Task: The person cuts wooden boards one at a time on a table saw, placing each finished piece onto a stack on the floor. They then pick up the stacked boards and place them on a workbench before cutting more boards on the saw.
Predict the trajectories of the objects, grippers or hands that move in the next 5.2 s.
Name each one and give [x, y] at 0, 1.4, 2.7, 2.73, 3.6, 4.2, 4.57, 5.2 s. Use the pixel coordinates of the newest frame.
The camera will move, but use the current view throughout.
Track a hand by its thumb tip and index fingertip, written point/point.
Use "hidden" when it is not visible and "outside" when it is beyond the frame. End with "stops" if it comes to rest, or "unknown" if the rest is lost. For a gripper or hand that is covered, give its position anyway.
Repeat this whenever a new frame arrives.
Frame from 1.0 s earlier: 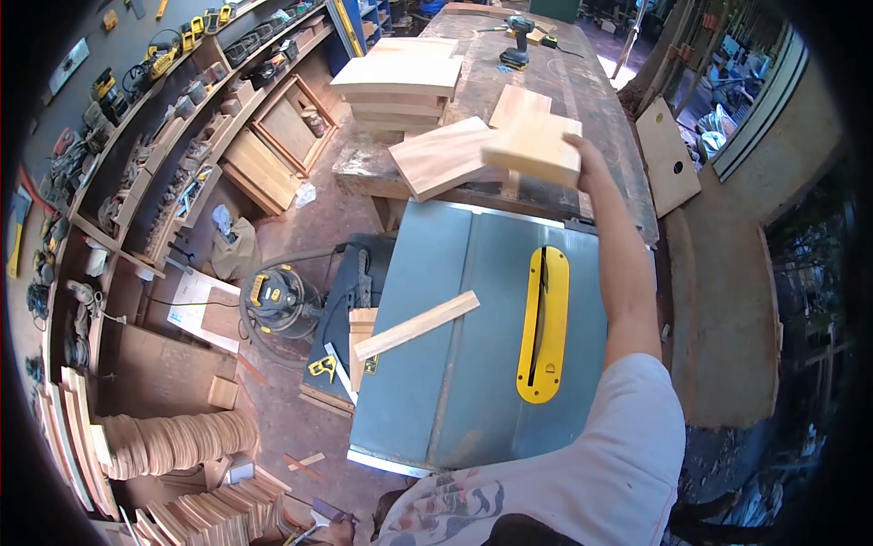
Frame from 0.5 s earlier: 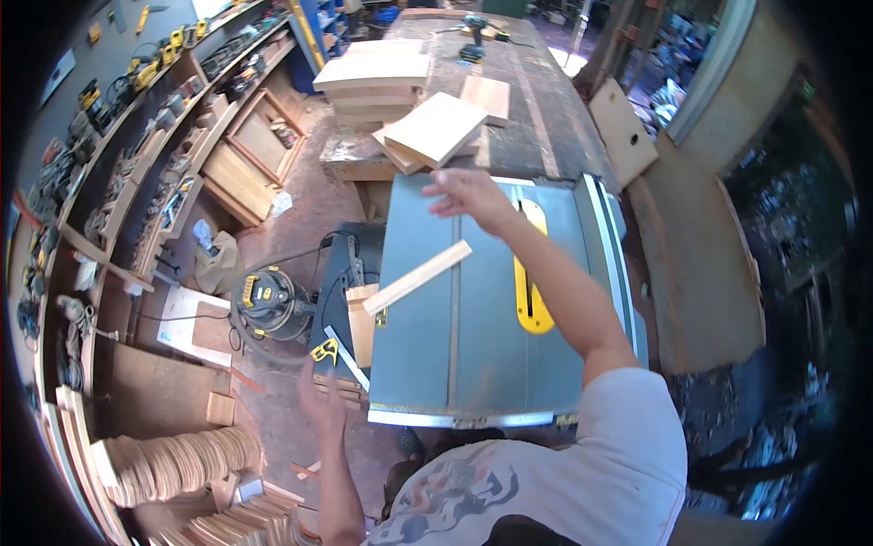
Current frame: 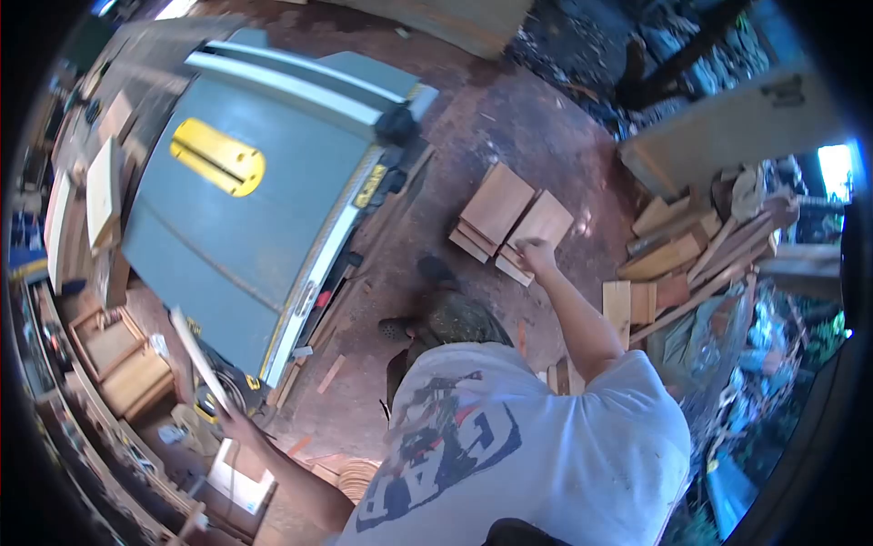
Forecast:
narrow pale wood strip: [199, 358] hidden [346, 395] stops
reddish wooden board: [542, 227] [554, 204] [295, 200] [295, 200] [278, 178] [256, 162] [238, 155] [215, 142]
left hand: [226, 396]/[218, 396] [507, 320]/[471, 303] [354, 265]/[288, 244] [358, 273]/[297, 251] [318, 332]/[327, 315] [311, 334]/[320, 310] [308, 335]/[312, 310] [308, 333]/[311, 309]
right hand: [508, 242]/[515, 242] [586, 254]/[555, 250] [388, 188]/[326, 163] [389, 187]/[326, 162] [367, 179]/[301, 153] [334, 164]/[273, 138] [313, 155]/[255, 130] [281, 140]/[230, 118]

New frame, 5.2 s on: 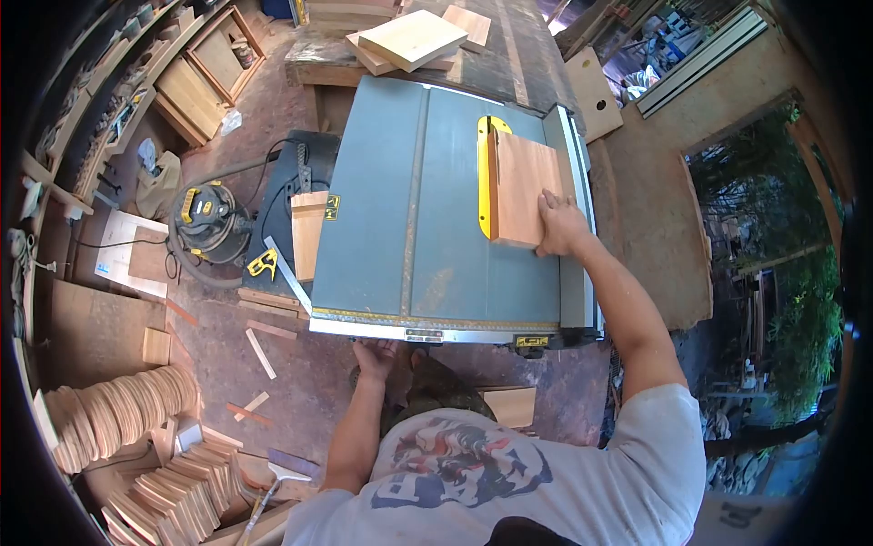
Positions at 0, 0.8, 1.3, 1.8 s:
reddish wooden board: [527, 190] [523, 154] [517, 103] [503, 85]
thin reddish wood offcut: hidden [492, 155] [492, 177] [492, 177]
left hand: [357, 328]/[378, 321] [357, 324]/[374, 314] [332, 378]/[339, 377] [307, 453]/[309, 451]
right hand: [544, 254]/[546, 195] [541, 210]/[541, 158] [534, 147]/[531, 106] [506, 92]/[525, 97]

